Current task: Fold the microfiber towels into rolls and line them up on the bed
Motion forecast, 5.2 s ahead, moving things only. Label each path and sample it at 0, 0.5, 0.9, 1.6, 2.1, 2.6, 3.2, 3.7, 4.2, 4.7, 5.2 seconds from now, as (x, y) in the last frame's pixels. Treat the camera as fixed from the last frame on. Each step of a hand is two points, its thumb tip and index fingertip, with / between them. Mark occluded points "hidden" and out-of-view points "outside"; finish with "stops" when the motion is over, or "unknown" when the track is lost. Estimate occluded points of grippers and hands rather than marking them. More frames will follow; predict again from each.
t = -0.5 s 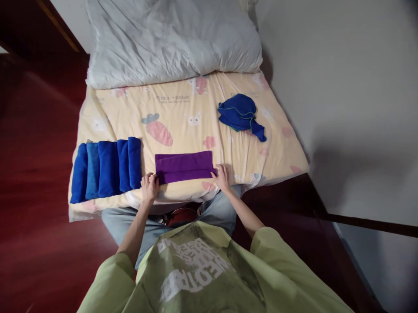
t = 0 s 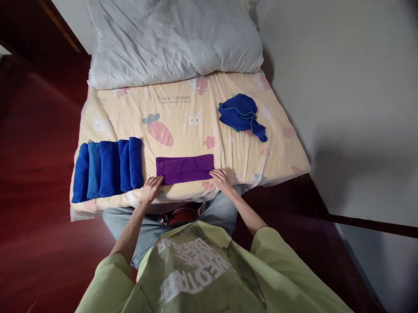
purple microfiber towel: (185, 169) (185, 171) (186, 173) (186, 171) (187, 176) (189, 170) (187, 168) (153, 165) (140, 161) (138, 162) (137, 156)
left hand: (160, 186)/(165, 177) (157, 184)/(160, 179) (158, 178)/(157, 176) (162, 184)/(166, 176) (159, 182)/(162, 176) (160, 170)/(161, 167) (162, 173)/(167, 170) (150, 140)/(153, 144) (144, 139)/(147, 142) (147, 147)/(149, 143) (151, 156)/(152, 145)
right hand: (214, 177)/(206, 174) (214, 178)/(210, 175) (213, 174)/(212, 172) (213, 178)/(207, 173) (215, 179)/(209, 174) (212, 169)/(213, 165) (213, 174)/(208, 170) (162, 195)/(163, 195) (146, 192)/(144, 193) (144, 203)/(140, 193) (141, 203)/(138, 189)

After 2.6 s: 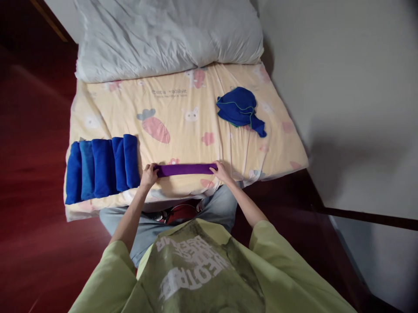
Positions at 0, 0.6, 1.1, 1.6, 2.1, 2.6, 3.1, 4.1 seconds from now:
purple microfiber towel: (187, 169) (185, 167) (150, 165) (137, 161) (135, 162) (134, 155) (137, 159) (138, 166)
left hand: (157, 169)/(158, 165) (159, 172)/(165, 169) (146, 138)/(149, 142) (140, 137)/(143, 140) (144, 146)/(145, 141) (148, 154)/(148, 143) (147, 160)/(148, 150) (186, 173)/(185, 173)
right hand: (211, 167)/(211, 163) (212, 172)/(207, 168) (160, 195)/(161, 194) (144, 191)/(142, 192) (142, 203)/(137, 193) (139, 203)/(135, 189) (143, 213)/(137, 210) (225, 194)/(224, 192)

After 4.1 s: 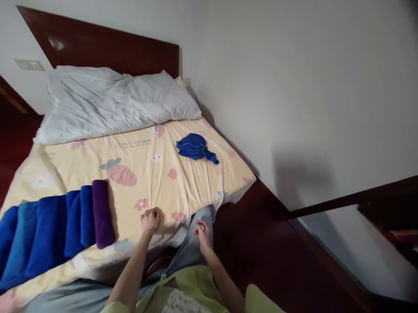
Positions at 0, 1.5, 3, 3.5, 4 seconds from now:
blue microfiber towel with green trim: (195, 147) (209, 112) (160, 231) (124, 223) (123, 222)
left hand: (157, 212)/(157, 214) (158, 215)/(159, 216) (99, 261)/(102, 255) outside/(28, 223) unknown
right hand: (197, 222)/(197, 222) (228, 77)/(226, 80) (183, 195)/(186, 189) (198, 207)/(194, 208) (210, 197)/(210, 196)

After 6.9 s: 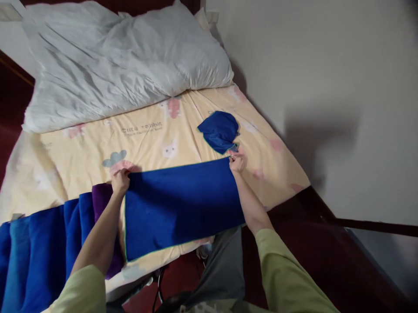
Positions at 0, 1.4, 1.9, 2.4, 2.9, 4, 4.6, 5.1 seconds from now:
left hand: (128, 171)/(130, 171) (147, 228)/(140, 215) (151, 246)/(145, 229) (160, 278)/(157, 255) (161, 279)/(157, 257) (160, 279)/(158, 258) (180, 178)/(180, 180) (190, 166)/(187, 166)
right hand: (231, 158)/(231, 158) (232, 198)/(235, 187) (230, 201)/(235, 191) (191, 245)/(194, 226) (198, 255)/(195, 258) (201, 244)/(199, 246) stops

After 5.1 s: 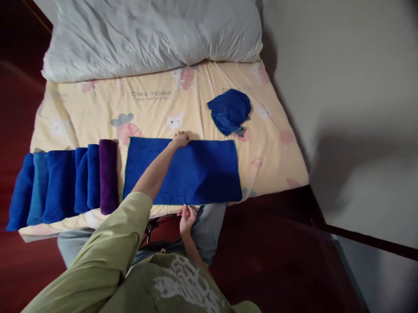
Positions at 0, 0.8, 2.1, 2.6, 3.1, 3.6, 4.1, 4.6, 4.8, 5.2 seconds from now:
blue microfiber towel with green trim: (183, 171) (182, 172) (168, 145) (140, 135) (143, 137) (140, 145) (144, 147) (146, 190) (163, 195) (159, 128)
left hand: (190, 140)/(188, 140) (187, 141)/(187, 139) outside outside outside unknown
right hand: (185, 205)/(182, 209) (182, 204)/(180, 208) (300, 169)/(288, 144) (285, 127)/(289, 94) (249, 150)/(281, 126) (235, 177)/(245, 161) (255, 180)/(274, 168) (299, 213)/(313, 194) (253, 179)/(266, 166) (237, 133)/(255, 123)

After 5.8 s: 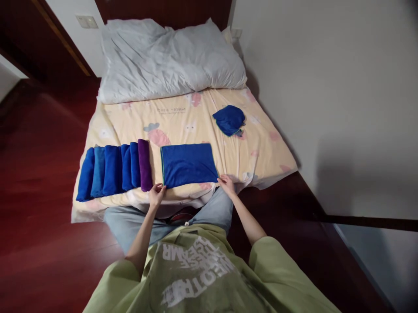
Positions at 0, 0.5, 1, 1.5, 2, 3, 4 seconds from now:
left hand: (165, 187)/(164, 186) (160, 194)/(159, 192) (164, 193)/(162, 195) (163, 195)/(162, 195) (163, 169)/(162, 167) (160, 167)/(160, 164) (181, 193)/(185, 185)

